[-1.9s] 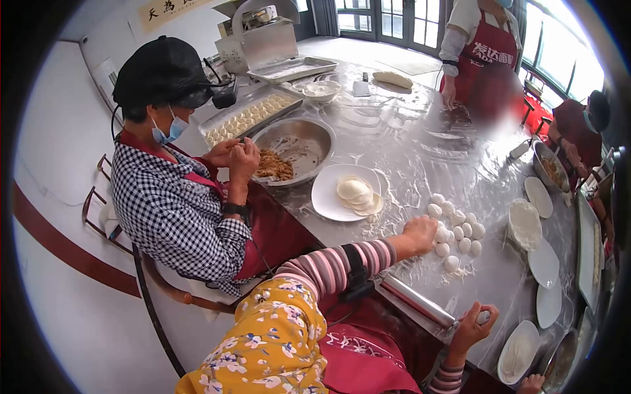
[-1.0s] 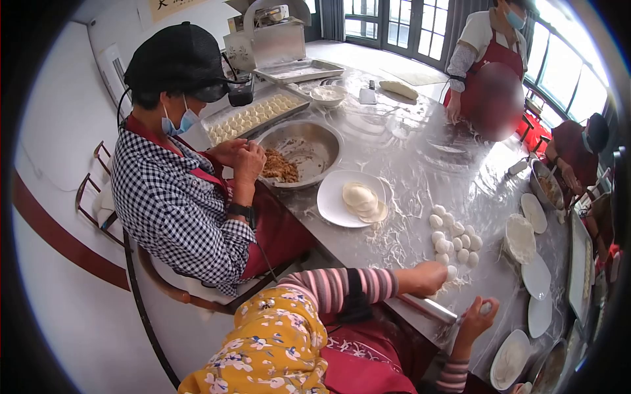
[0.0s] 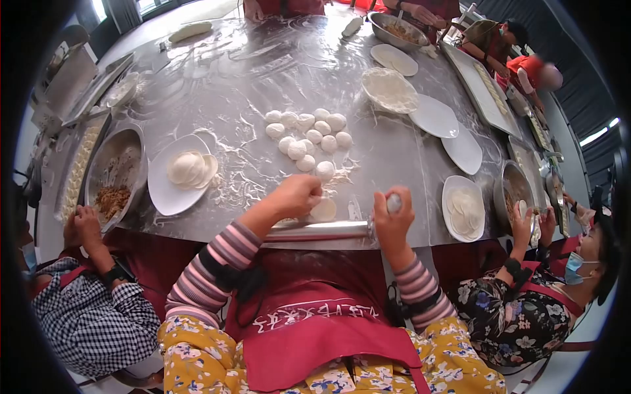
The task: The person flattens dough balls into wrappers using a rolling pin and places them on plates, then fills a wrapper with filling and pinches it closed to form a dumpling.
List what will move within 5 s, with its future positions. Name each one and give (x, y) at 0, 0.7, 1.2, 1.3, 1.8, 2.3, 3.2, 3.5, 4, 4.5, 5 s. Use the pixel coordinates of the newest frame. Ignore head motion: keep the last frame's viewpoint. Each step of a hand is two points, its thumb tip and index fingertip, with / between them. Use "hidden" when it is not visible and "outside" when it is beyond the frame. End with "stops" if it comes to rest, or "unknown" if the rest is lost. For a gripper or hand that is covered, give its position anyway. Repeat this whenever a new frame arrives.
steel rolling pin with handle: (317, 231) (320, 222) (319, 224) (321, 210) (321, 212) (319, 211) (314, 235) (315, 234) (318, 236) (323, 235) (325, 225)
white dough piece: (323, 209) (327, 205) (327, 206) (328, 195) (328, 195) (322, 199) (188, 174) stops
left hand: (318, 202)/(317, 198) (319, 198)/(319, 195) (319, 203)/(318, 200) (322, 195)/(320, 192) (324, 197)/(319, 195) (317, 198)/(317, 195) (164, 164)/(159, 157) (226, 152)/(225, 146) (324, 172)/(325, 165) (329, 189)/(333, 175) (326, 204)/(325, 199)
right hand: (375, 196)/(386, 197) (374, 175)/(384, 176) (375, 178)/(386, 179) (367, 155)/(377, 156) (366, 158)/(376, 158) (368, 158)/(377, 158) (383, 202)/(390, 206) (381, 202)/(389, 205) (382, 200)/(389, 203) (383, 199)/(390, 201) (372, 176)/(384, 177)

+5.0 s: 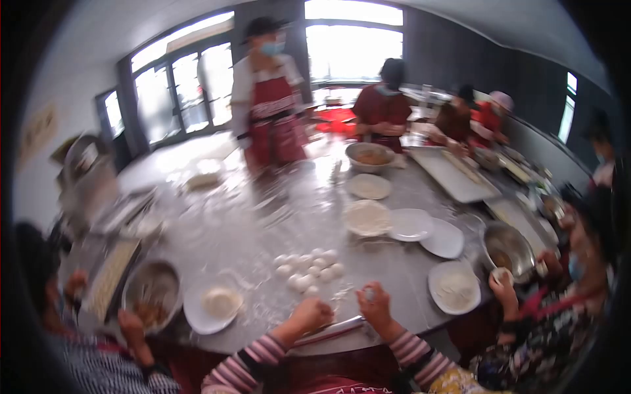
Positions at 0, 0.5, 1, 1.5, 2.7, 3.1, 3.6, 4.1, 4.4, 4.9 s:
white dough piece: hidden hidden hidden hidden hidden hidden hidden (319, 323) (321, 323) (221, 297)
left hand: (330, 319)/(329, 315) (325, 315)/(322, 315) (322, 319)/(321, 315) (322, 317)/(321, 314) (324, 318)/(321, 317) (327, 317)/(322, 316) (321, 314)/(317, 314) (313, 315)/(312, 312) (312, 317)/(308, 313) (236, 278)/(234, 272)
right hand: (357, 291)/(366, 289) (353, 285)/(362, 282) (350, 283)/(359, 278) (349, 281)/(358, 277) (358, 294)/(367, 290) (350, 285)/(358, 279) (348, 279)/(356, 274) (365, 305)/(373, 304) stops

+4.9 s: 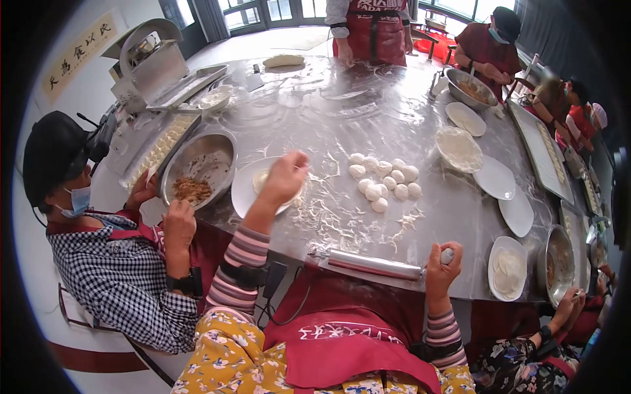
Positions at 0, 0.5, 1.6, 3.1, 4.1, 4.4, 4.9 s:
steel rolling pin with handle: (373, 265) (376, 269) (379, 269) (381, 270) (384, 266) (386, 248) (376, 267)
white dough piece: (380, 205) (381, 211) (385, 249) (393, 250) (391, 250) (393, 236) (363, 222)
left hand: (303, 167)/(303, 160) (381, 209)/(383, 204) (381, 241)/(379, 237) (388, 242)/(385, 240) (393, 239)/(390, 236) (392, 235)/(388, 234) (360, 220)/(359, 216)
right hand: (435, 246)/(442, 250) (435, 251)/(444, 254) (436, 247)/(445, 249) (438, 249)/(447, 251) (439, 241)/(448, 243) (435, 209)/(444, 209) (442, 244)/(446, 249)

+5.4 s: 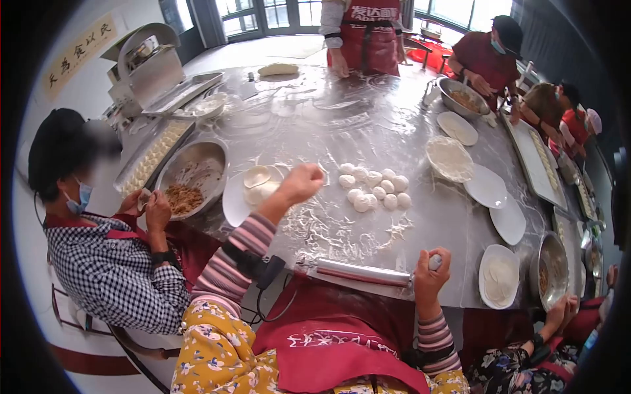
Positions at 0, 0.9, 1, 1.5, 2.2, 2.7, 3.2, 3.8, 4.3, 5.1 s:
steel rolling pin with handle: (363, 273) (370, 254) (367, 262) (367, 264) (364, 269) (364, 268) (364, 272) (369, 265) (365, 268) (360, 271)
white dough piece: (362, 204) (374, 243) (375, 247) (374, 253) (377, 257) (377, 255) (377, 253) (380, 252) (378, 255) (268, 186)
left hand: (321, 183)/(319, 178) (376, 240)/(372, 236) (372, 242)/(368, 240) (374, 245)/(374, 241) (374, 246)/(373, 244) (373, 247)/(373, 244) (374, 247)/(371, 245) (375, 249)/(373, 246) (377, 245)/(376, 246) (256, 149)/(255, 145)
right hand: (423, 253)/(430, 256) (415, 212)/(424, 212) (421, 228)/(430, 228) (422, 236)/(431, 237) (422, 244)/(432, 244) (422, 244)/(431, 245) (421, 247)/(430, 248) (421, 235)/(430, 237) (421, 240)/(430, 242) (422, 252)/(429, 256)

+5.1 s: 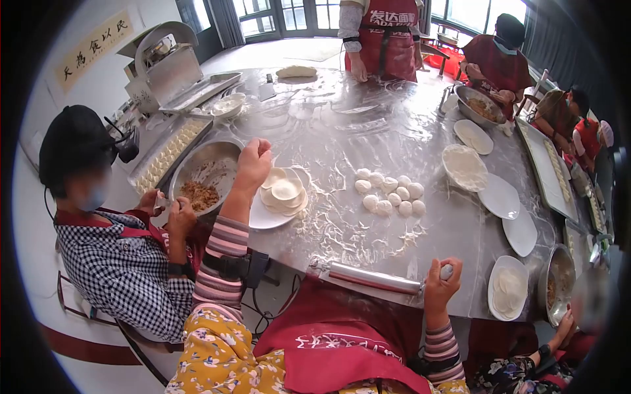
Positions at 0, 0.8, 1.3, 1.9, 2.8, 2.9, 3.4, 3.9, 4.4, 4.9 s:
white dough piece: hidden hidden hidden (404, 244) (385, 257) (385, 262) (387, 266) stops
cluster of white dough balls: (390, 192) (403, 193) (398, 219) (384, 212) stops
left hand: (274, 152)/(274, 148) (424, 208)/(421, 187) (393, 214)/(398, 207) (411, 243)/(412, 232) (384, 250)/(382, 246) (381, 253)/(378, 251) (383, 259)/(381, 255) (383, 260)/(383, 256) (385, 264)/(383, 262) (383, 265)/(385, 262)

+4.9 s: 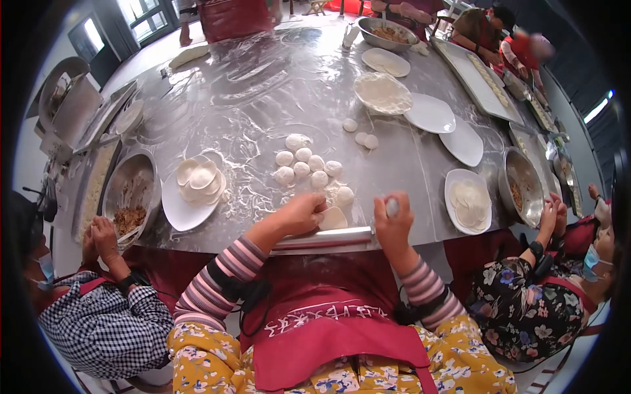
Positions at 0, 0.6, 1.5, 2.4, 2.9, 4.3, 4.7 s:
steel rolling pin with handle: (321, 238) (325, 223) (321, 243) (319, 238) (325, 240) (323, 238) (323, 221)
white dough piece: (332, 219) (331, 206) (325, 218) (200, 177) stops
white dough piece: (343, 196) (343, 196) (343, 196) (343, 196) (344, 196) (326, 208) hidden
left hand: (321, 217)/(323, 213) (328, 210)/(323, 208) (318, 211)/(318, 208) (182, 166)/(177, 161) (333, 197)/(341, 186) (323, 205)/(322, 199) (323, 204)/(319, 201)
right hand: (377, 200)/(388, 197) (369, 172)/(378, 172) (378, 210)/(389, 209) (378, 200)/(387, 202) (379, 201)/(388, 204) (373, 204)/(384, 203) (363, 169)/(374, 168)

